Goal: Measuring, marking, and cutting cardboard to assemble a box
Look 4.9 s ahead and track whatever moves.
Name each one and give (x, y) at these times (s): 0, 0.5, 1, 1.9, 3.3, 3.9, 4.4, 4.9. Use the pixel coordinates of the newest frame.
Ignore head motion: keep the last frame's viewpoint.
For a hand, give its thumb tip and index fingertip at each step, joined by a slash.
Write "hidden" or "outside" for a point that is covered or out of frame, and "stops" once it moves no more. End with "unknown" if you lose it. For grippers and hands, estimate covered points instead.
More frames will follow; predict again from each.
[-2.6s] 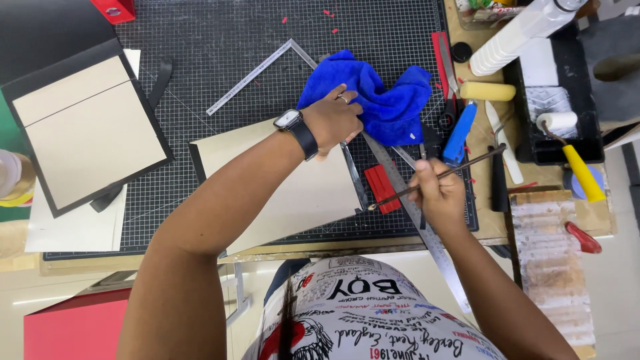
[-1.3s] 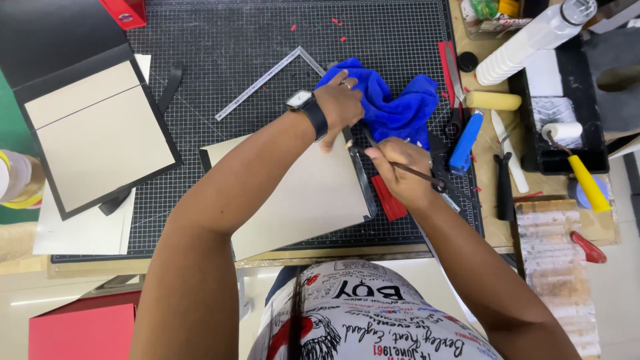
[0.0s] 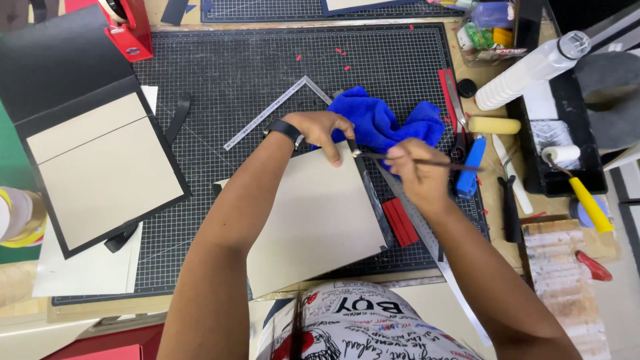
thin brown glue brush: (420, 162) (412, 165) (413, 117) (423, 139) (407, 139) (390, 97) (387, 93) (386, 93)
left hand: (339, 168)/(351, 142) (338, 164)/(349, 138) (338, 164)/(351, 142) (339, 164)/(353, 144) (338, 163)/(350, 141) (337, 155)/(349, 139) stops
right hand: (394, 144)/(388, 162) (385, 150)/(385, 167) (391, 103)/(388, 132) (403, 127)/(400, 152) (393, 122)/(391, 148) (368, 83)/(373, 110) (365, 81)/(369, 108) (361, 82)/(369, 108)

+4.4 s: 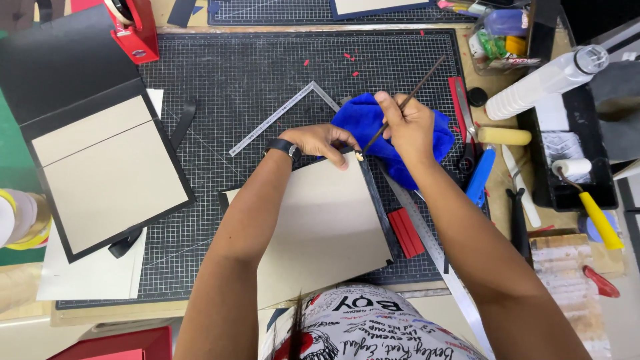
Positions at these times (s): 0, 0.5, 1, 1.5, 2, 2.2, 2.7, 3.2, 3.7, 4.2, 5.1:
thin brown glue brush: (402, 106) (401, 106) (407, 109) (422, 113) (424, 118) (423, 119) (416, 125) (429, 123) (433, 155) (423, 137) (409, 111)
right hand: (380, 93)/(383, 120) (376, 94)/(383, 121) (382, 96)/(386, 124) (399, 98)/(398, 126) (403, 100)/(399, 129) (397, 103)/(395, 130) (392, 111)/(392, 137) (410, 107)/(402, 132) (416, 140)/(410, 169) (405, 122)/(398, 150) (383, 96)/(385, 123)

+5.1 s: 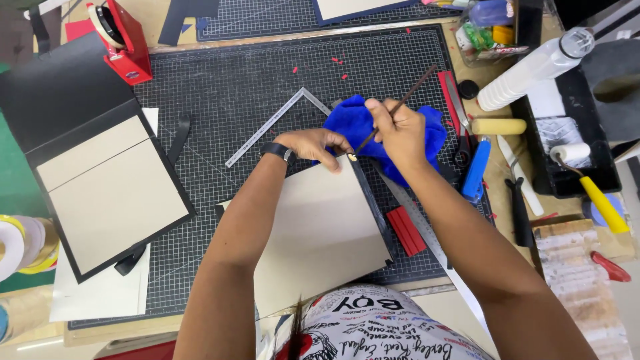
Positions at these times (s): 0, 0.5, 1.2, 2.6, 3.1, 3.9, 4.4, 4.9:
thin brown glue brush: (395, 111) (407, 132) (443, 187) (462, 231) (458, 215) (469, 204) (577, 191) (558, 200)
black-edged cardboard panel: (308, 232) (307, 232) (307, 234) (313, 243) (317, 241) (321, 240) (327, 251) (327, 251)
left hand: (341, 171)/(353, 156) (340, 174)/(351, 158) (336, 173)/(350, 159) (343, 194)/(363, 184) (356, 227)/(377, 219) (358, 236)/(378, 225) (402, 188)/(415, 160) (411, 131)/(411, 138)
right hand: (368, 99)/(373, 125) (384, 119)/(386, 145) (429, 179)/(426, 202) (447, 232)/(438, 247) (451, 212)/(439, 228) (471, 200)/(458, 206) (572, 177)/(574, 177) (572, 179)/(568, 173)

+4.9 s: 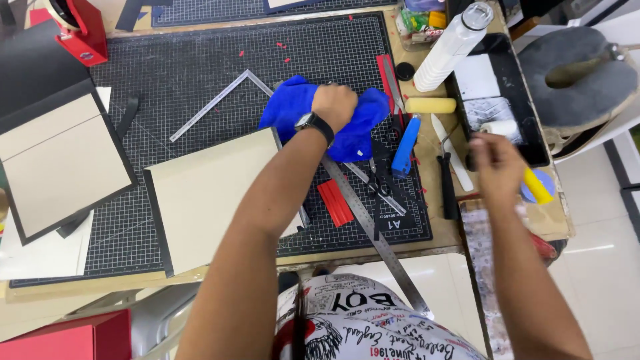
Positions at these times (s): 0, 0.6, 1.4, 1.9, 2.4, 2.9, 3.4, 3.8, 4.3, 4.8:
thin brown glue brush: (478, 168) (483, 170) (491, 172) stops
blue cloth: (328, 118) (355, 99) (319, 133) (315, 143) (340, 55) (323, 81) stops
red plastic scraper: (335, 203) (335, 203) (335, 203) (335, 203) (335, 203) (333, 193) (302, 201) (274, 142) (303, 250) (320, 225)
left hand: (343, 104)/(344, 111) (323, 159)/(309, 115) (259, 162)/(245, 137) (258, 162)/(247, 141) (255, 159)/(246, 145) (258, 163)/(249, 150) (258, 168)/(249, 152) (258, 168)/(249, 153) (257, 166)/(250, 155) (199, 175)/(184, 133)
right hand: (478, 141)/(476, 137) (391, 67)/(400, 69) (310, 192)/(306, 186) (307, 208)/(303, 204) (329, 64)/(325, 55) (331, 208)/(343, 185) (298, 204)/(297, 193) (276, 148)/(270, 137) (311, 253)/(298, 248) (321, 228)/(327, 212)

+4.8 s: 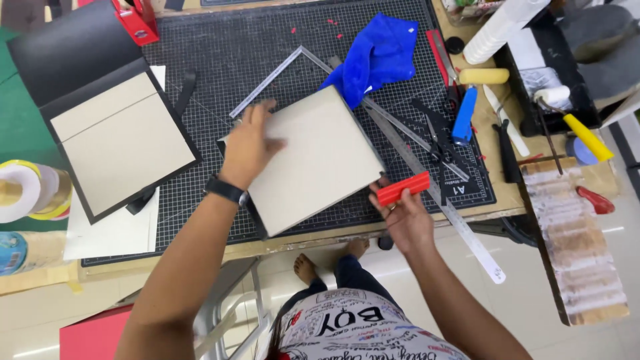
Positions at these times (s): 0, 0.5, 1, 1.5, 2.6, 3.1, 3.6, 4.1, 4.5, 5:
red plastic scraper: (403, 189) (414, 101) (381, 74) (382, 104) (371, 137) (368, 120) (327, 79) (322, 75) (334, 91) (386, 119)
left hand: (282, 145)/(273, 102) (330, 158)/(346, 105) (328, 162)/(369, 121) (335, 150)/(355, 97) (328, 132)/(351, 103) (337, 119)/(345, 78) (308, 100)/(296, 58) stops
right hand: (407, 191)/(406, 177) (409, 106)/(416, 98) (392, 90)/(384, 75) (395, 114)/(388, 105) (397, 144)/(379, 136) (387, 131)/(371, 126) (347, 88)/(330, 85) (342, 80)/(325, 78) (356, 94)/(337, 93) (399, 129)/(385, 109)

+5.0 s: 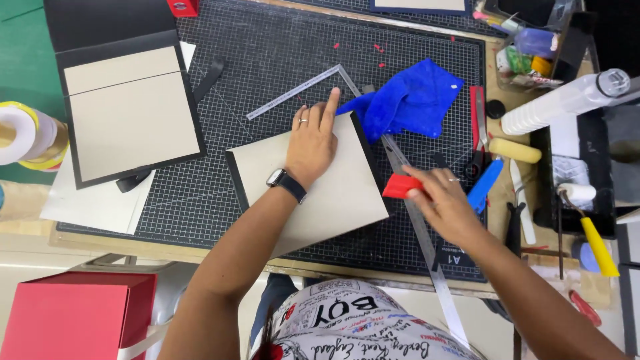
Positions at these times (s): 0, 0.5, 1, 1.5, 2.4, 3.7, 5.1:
blue cloth: (412, 100) (412, 100) (412, 100) (412, 100) (411, 99) (398, 159) (353, 117)
red plastic scraper: (403, 187) (374, 143) (374, 133) (401, 205) (379, 116) (404, 246) (373, 169)
left hand: (329, 129)/(335, 92) (329, 129)/(335, 91) (330, 129)/(338, 93) (331, 129)/(339, 92) (329, 130)/(338, 93) (337, 132)/(341, 91) (42, 138)/(7, 117)
right hand: (413, 193)/(406, 169) (377, 149)/(376, 135) (376, 141)/(377, 126) (404, 209)/(404, 197) (376, 95)/(389, 93) (401, 223)/(404, 224) (331, 60)/(334, 54)

